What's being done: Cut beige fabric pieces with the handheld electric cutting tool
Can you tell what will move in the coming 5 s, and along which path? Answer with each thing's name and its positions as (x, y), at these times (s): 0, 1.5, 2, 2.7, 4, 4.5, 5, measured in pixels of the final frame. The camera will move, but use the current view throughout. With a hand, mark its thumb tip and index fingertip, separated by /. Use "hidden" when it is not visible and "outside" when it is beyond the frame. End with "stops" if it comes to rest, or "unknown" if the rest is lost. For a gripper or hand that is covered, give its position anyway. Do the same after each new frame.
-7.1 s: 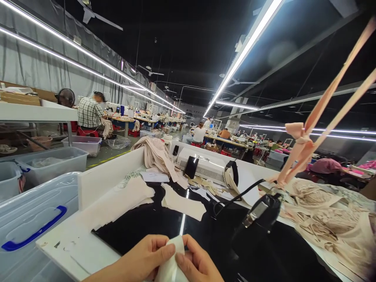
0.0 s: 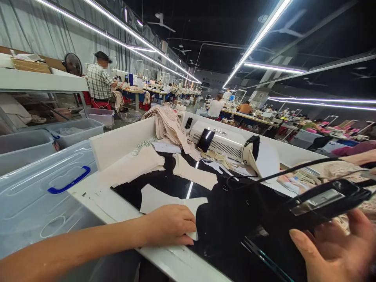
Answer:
black handheld electric cutter: hidden (273, 216) (269, 216) (267, 215) (266, 214) (264, 211) (260, 211)
left hand: (194, 244)/(191, 236) (197, 238)/(192, 237) (197, 236)/(195, 237) (193, 241)/(194, 233) stops

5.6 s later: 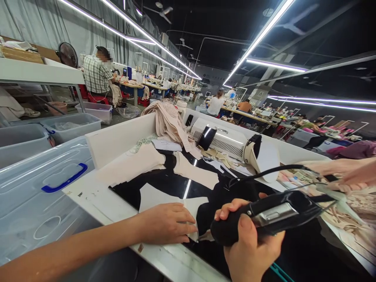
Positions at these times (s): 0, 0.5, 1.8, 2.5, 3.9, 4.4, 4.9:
beige fabric piece: (172, 202) (170, 210) (157, 205) stops
black handheld electric cutter: (269, 216) (292, 217) (272, 202) (271, 202) (271, 204) (259, 198) (265, 201)
left hand: (190, 243)/(195, 234) (186, 260)/(191, 257) (204, 230)/(207, 228) (204, 230)/(207, 230) (194, 226)/(196, 229) stops
right hand: (240, 208)/(265, 197) (258, 205)/(285, 200) (250, 193)/(263, 195) (248, 194)/(262, 195) (247, 194)/(263, 193) (237, 191)/(250, 190) (243, 192)/(258, 191)

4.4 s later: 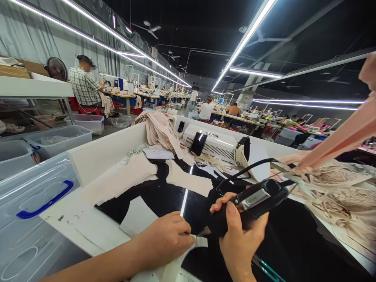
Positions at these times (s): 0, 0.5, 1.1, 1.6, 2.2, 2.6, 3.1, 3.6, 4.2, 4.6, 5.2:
beige fabric piece: (151, 219) (151, 219) (150, 219) (150, 219) (152, 216) (152, 215) (150, 214) (159, 211) (158, 209) (162, 214) (162, 215)
black handheld electric cutter: (250, 204) (256, 207) (255, 215) (262, 218) (258, 220) (260, 226) (259, 232) stops
left hand: (191, 239)/(192, 244) (190, 240)/(191, 244) (189, 240)/(193, 245) (189, 240)/(193, 244) (171, 232)/(184, 232) (165, 231)/(178, 236) (164, 231)/(172, 234) (173, 227)/(186, 228) (173, 231)/(181, 235) (178, 247)/(183, 240) (182, 281)/(190, 244)
right hand: (228, 198)/(241, 196) (234, 199)/(249, 197) (231, 208)/(246, 203) (238, 210)/(258, 201) (229, 211)/(248, 209) (228, 217)/(250, 215) (227, 219)/(248, 226) (227, 219)/(248, 226) (225, 220)/(248, 229) (225, 221)/(248, 229) (225, 220)/(246, 225)

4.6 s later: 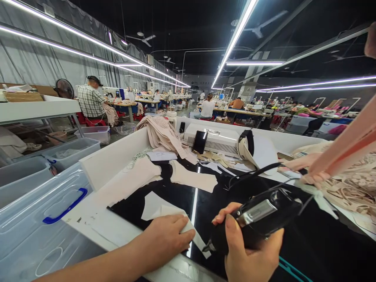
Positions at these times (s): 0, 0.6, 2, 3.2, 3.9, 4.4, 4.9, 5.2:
black handheld electric cutter: (256, 219) (258, 218) (241, 194) (231, 186) (227, 186) (223, 185) stops
left hand: (187, 242)/(191, 235) (194, 275)/(199, 239) (201, 281)/(202, 241) (198, 278)/(201, 242) (194, 280)/(198, 243) (186, 274)/(195, 241) (187, 278)/(196, 241) (187, 278)/(195, 240)
right hand: (224, 211)/(247, 216) (224, 210)/(246, 213) (216, 191)/(242, 180) (211, 184)/(230, 176) (210, 183)/(222, 183) (207, 183)/(216, 183) (207, 186)/(217, 186) (207, 183)/(215, 184)

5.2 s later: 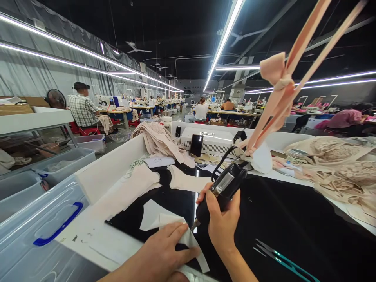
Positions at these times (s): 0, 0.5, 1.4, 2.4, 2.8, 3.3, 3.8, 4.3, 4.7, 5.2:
beige fabric piece: (168, 220) (169, 220) (169, 219) (178, 228) (179, 229) (177, 225) (178, 223) stops
black handheld electric cutter: (223, 188) (220, 186) (222, 187) (229, 186) (245, 205) (240, 211) (240, 210) (244, 210) (243, 211) (236, 197)
left hand: outside/(199, 249) outside/(202, 252) outside/(201, 250) (157, 232)/(170, 240) (172, 248)/(174, 248) (187, 258)/(193, 269) (189, 251)/(195, 256) (188, 253)/(193, 254) (188, 256)/(193, 255) (187, 256)/(194, 255)
right hand: (207, 188)/(215, 187) (204, 186)/(213, 185) (205, 187)/(215, 186) (212, 182)/(223, 183) (226, 205)/(234, 200) (220, 211)/(229, 203) (220, 211)/(232, 196) (221, 210)/(234, 194) (220, 212)/(235, 194) (213, 198)/(229, 186)

